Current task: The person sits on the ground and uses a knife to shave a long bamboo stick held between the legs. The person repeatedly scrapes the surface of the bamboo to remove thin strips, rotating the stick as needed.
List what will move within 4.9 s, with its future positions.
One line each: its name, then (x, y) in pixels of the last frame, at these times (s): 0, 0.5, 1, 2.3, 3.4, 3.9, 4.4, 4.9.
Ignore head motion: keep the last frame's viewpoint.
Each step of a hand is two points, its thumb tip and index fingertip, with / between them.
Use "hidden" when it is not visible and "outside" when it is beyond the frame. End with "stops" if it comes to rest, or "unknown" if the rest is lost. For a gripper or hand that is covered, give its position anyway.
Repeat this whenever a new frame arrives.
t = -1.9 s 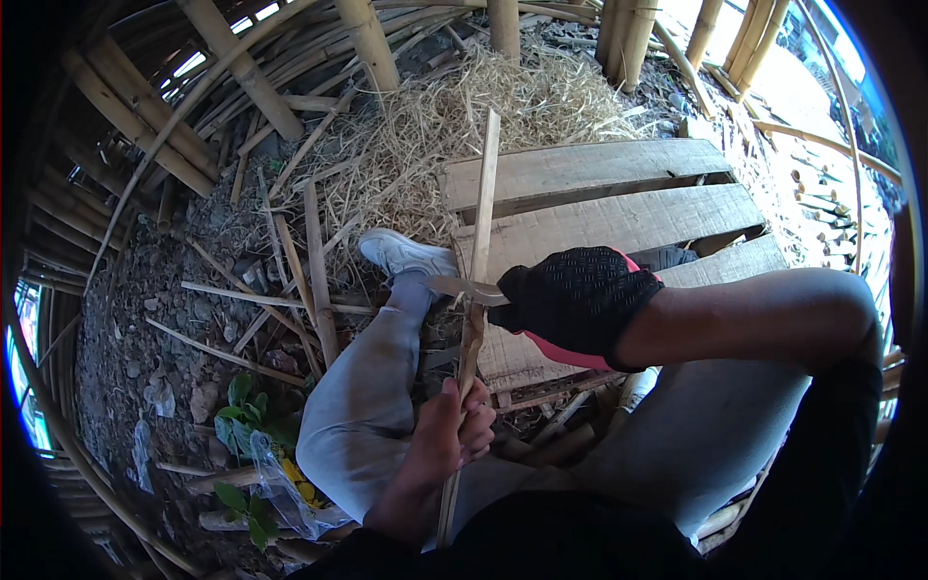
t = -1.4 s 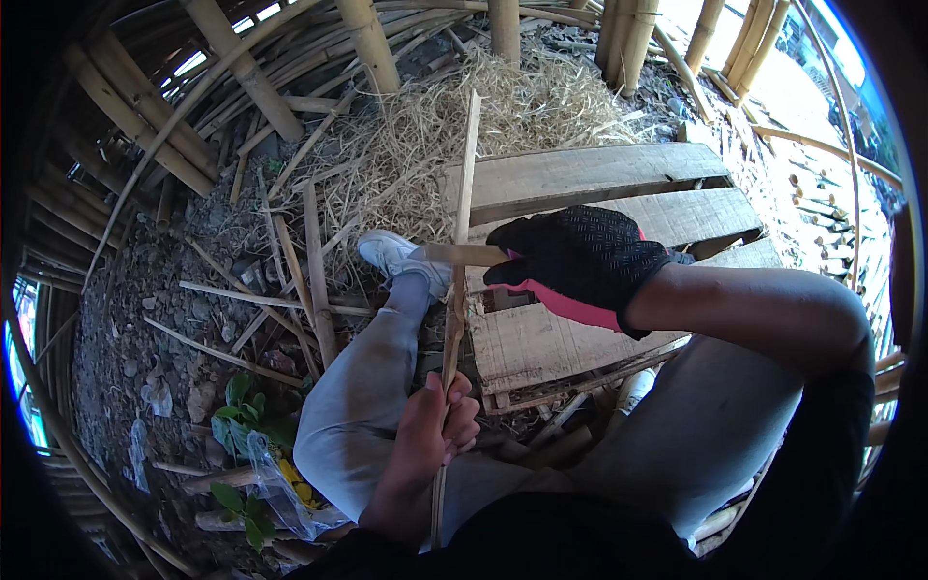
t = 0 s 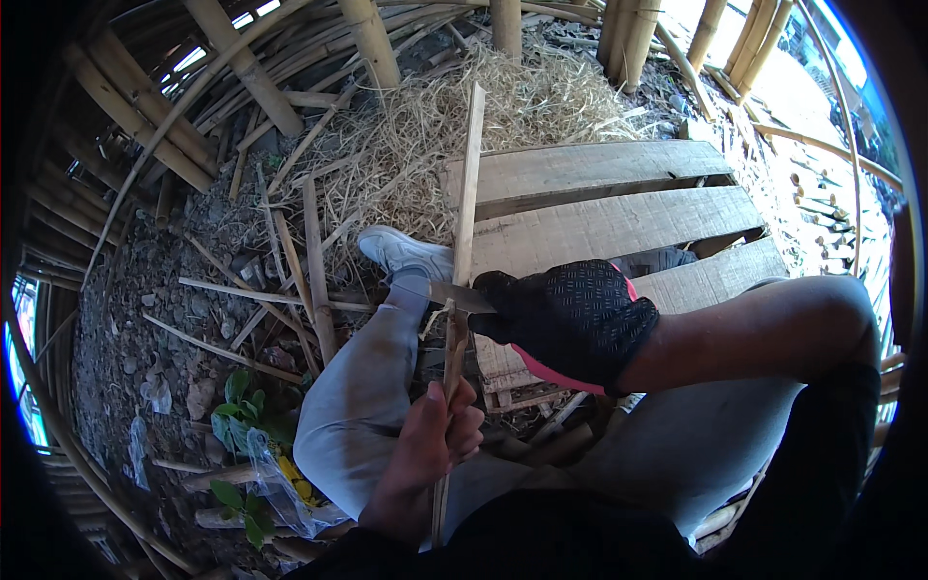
long bamboo strip: (458, 316) (462, 316) (473, 329) (487, 332) (453, 318) (425, 310) (438, 314) (456, 316)
knife with pink handle: (490, 306) (487, 267) (493, 313) (496, 315) (441, 269) (534, 204) (552, 214) (578, 229)
left hand: (430, 376)/(460, 413) (434, 366)/(462, 404) (447, 377)/(472, 415) (457, 376)/(478, 414) (421, 379)/(454, 415) (402, 362)/(433, 393) (406, 372)/(443, 404) (425, 381)/(463, 413)
right hand: (495, 329)/(507, 302) (488, 303)/(502, 289) (498, 335)/(504, 319) (491, 337)/(500, 349) (465, 289)/(469, 299) (540, 217)/(551, 200) (493, 347)/(445, 275) (482, 340)/(449, 284)

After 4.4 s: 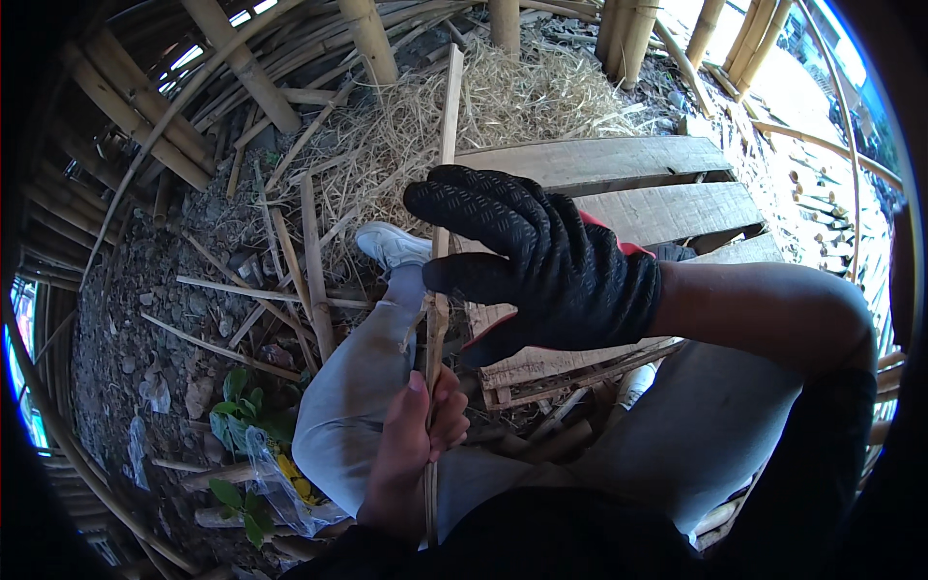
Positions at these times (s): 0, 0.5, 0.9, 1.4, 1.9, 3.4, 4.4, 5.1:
long bamboo strip: (438, 309) (456, 311) (468, 314) (470, 318) (471, 303) (562, 309) (503, 263) (526, 213)
knife with pink handle: (554, 208) (581, 224) (612, 243) (612, 243) hidden (579, 211) (597, 181) (663, 128)
left hand: (405, 368)/(443, 400) (425, 377)/(463, 409) (438, 382)/(473, 407) (445, 382)/(484, 401) (432, 379)/(470, 400) (512, 298)/(511, 288) (440, 189)/(465, 218) (501, 104)/(499, 176)
right hand: (494, 342)/(445, 269) (483, 335)/(450, 279) (488, 335)/(450, 287) (478, 303)/(463, 287) (476, 307)/(470, 263) (588, 255)/(587, 264) (598, 238)/(562, 216) (652, 148)/(620, 181)

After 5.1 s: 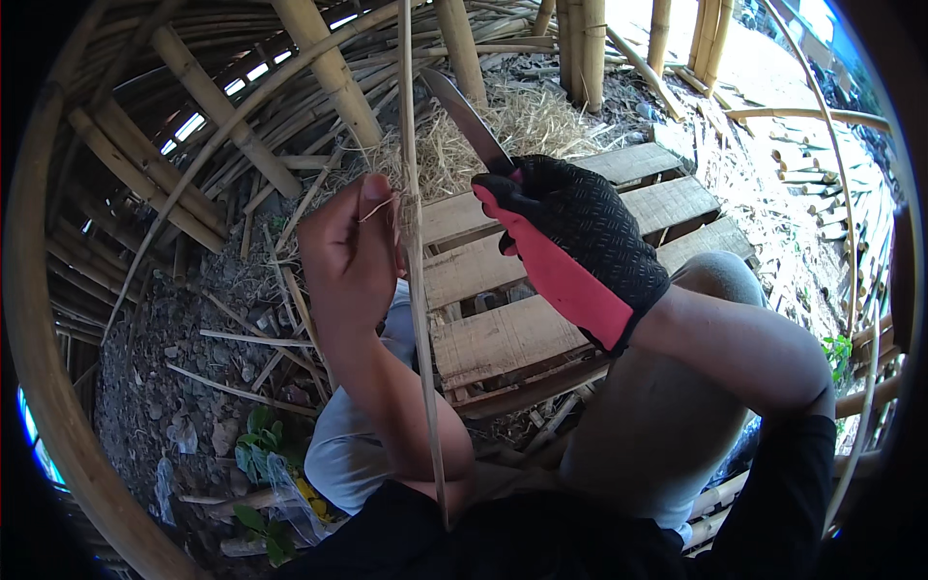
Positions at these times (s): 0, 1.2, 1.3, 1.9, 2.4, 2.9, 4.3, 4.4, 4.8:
long bamboo strip: (415, 246) (435, 244) (433, 244) (426, 271) (429, 243) (444, 240) (462, 226) (462, 220) (457, 228)
knife with pink handle: (500, 162) (527, 288) (527, 288) (527, 288) hidden hidden (521, 247) (526, 198) (506, 103)
left hand: (384, 181)/(395, 226) (386, 187)/(416, 225) (385, 186)/(415, 229) (374, 214)/(395, 247) (374, 167)/(407, 206) (407, 152)/(407, 205) (407, 142)/(436, 212) (409, 141)/(423, 226) (396, 153)/(415, 243)
right hand: (489, 181)/(490, 209) (417, 126)/(420, 104) (421, 116)/(417, 103) (466, 179)/(477, 213) (424, 253)/(430, 274) (469, 258)/(419, 224) (526, 254)/(540, 263) (529, 211)/(534, 225) (538, 121)/(535, 170)

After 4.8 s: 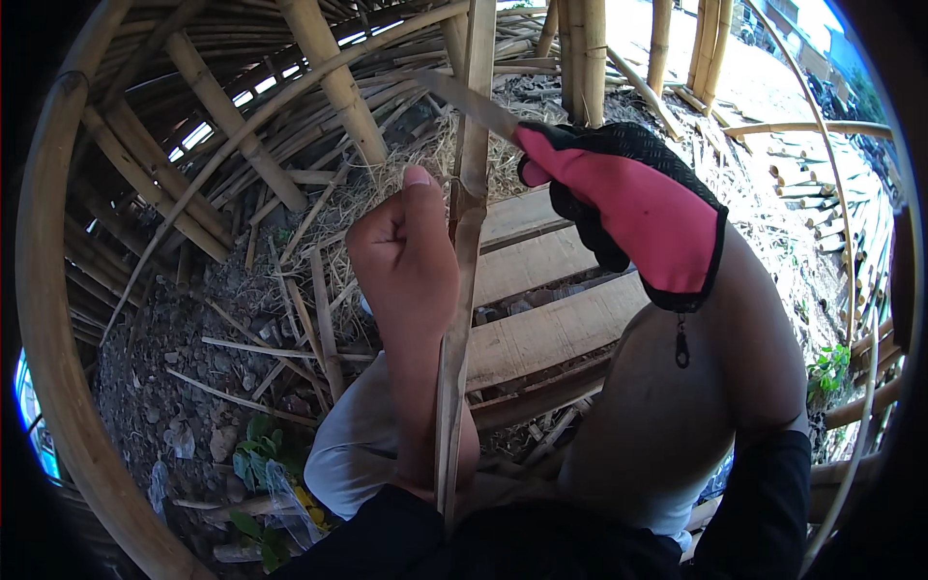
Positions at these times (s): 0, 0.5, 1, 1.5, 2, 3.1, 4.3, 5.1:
long bamboo strip: (467, 239) (469, 244) (453, 254) (463, 259) (456, 255) (437, 265) (453, 290) (513, 318)
knife with pink handle: (513, 128) (505, 181) (469, 213) (463, 207) (476, 223) (444, 218) (438, 221) (479, 233)
left hand: (414, 169)/(428, 252) (420, 201)/(433, 272) (415, 209)/(425, 267) (413, 213)/(428, 266) (403, 212)/(420, 270) (385, 214)/(407, 272) (361, 259)/(385, 322) (476, 376)/(486, 371)
right hand: (542, 144)/(538, 188) (541, 246)/(530, 246) (500, 242)/(487, 234) (484, 254)/(479, 241) (493, 277)/(487, 261) (466, 272)/(462, 254) (463, 254)/(453, 240) (507, 262)/(496, 253)

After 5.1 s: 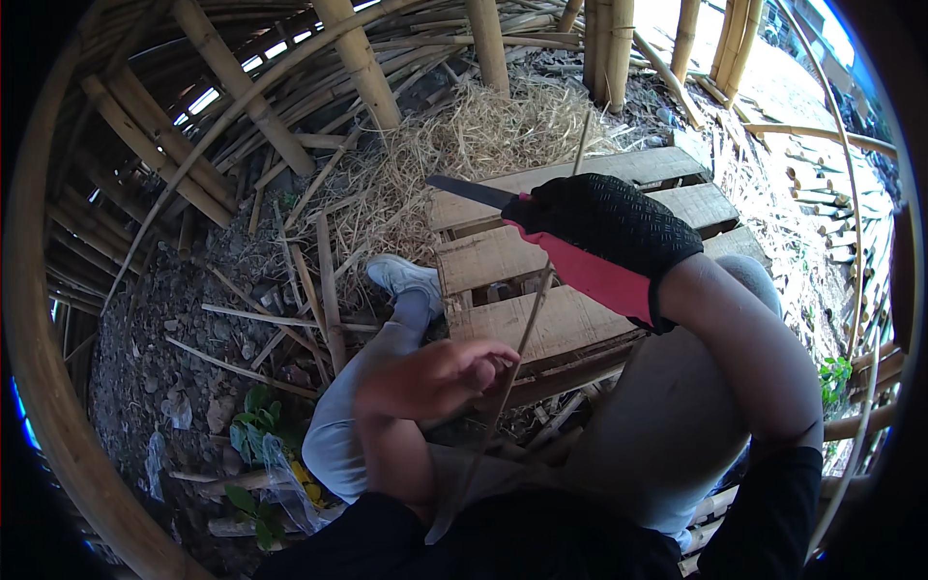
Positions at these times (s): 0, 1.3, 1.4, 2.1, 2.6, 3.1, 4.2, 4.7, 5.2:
long bamboo strip: (539, 297) (591, 343) (602, 340) (471, 282) (448, 283) (457, 296) (480, 326) (464, 324) (463, 328)
knife with pink handle: (510, 202) (530, 179) (536, 180) (505, 187) (459, 259) (477, 251) (500, 279) (495, 269) (477, 270)
left hand: (494, 358)/(502, 351) (535, 424)/(527, 414) (545, 424)/(539, 416) (429, 347)/(453, 377) (414, 338)/(440, 372) (425, 337)/(451, 378) (445, 373)/(457, 411) (431, 367)/(442, 403) (429, 372)/(440, 410)
right hand: (538, 236)/(525, 225) (555, 209)/(545, 206) (563, 217)/(550, 208) (527, 206)/(515, 187) (479, 264)/(478, 249) (496, 245)/(508, 231) (514, 275)/(526, 271) (508, 270)/(521, 257) (488, 247)/(522, 241)

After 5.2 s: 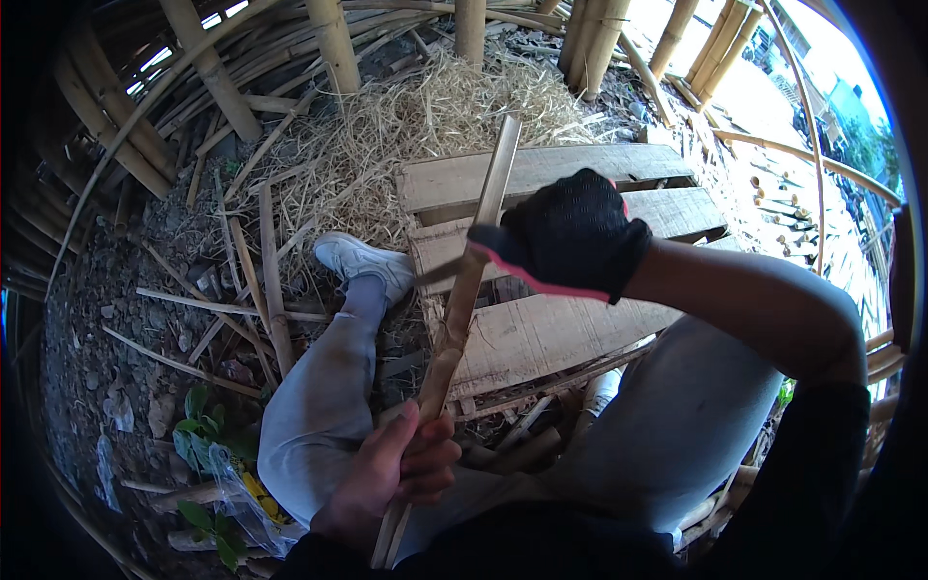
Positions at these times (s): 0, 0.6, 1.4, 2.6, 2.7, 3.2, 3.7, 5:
long bamboo strip: (452, 336) (465, 344) (442, 327) (424, 340) (408, 337) (441, 346) (412, 333) (439, 316)
knife with pink handle: (467, 262) (485, 242) (482, 198) (468, 244) (468, 224) (474, 283) (473, 243) (460, 323)
left hand: (411, 392)/(426, 438) (423, 397)/(442, 443) (403, 390)/(437, 425) (403, 384)/(430, 417) (393, 378)/(419, 416) (435, 400)/(436, 417) (411, 391)/(412, 373) (372, 404)/(413, 449)
right hand: (486, 236)/(520, 230) (502, 215)/(543, 246) (469, 230)/(504, 197) (462, 299)/(477, 236) (465, 283)/(488, 227) (472, 307)/(507, 283) (477, 282)/(500, 253) (471, 355)/(489, 307)

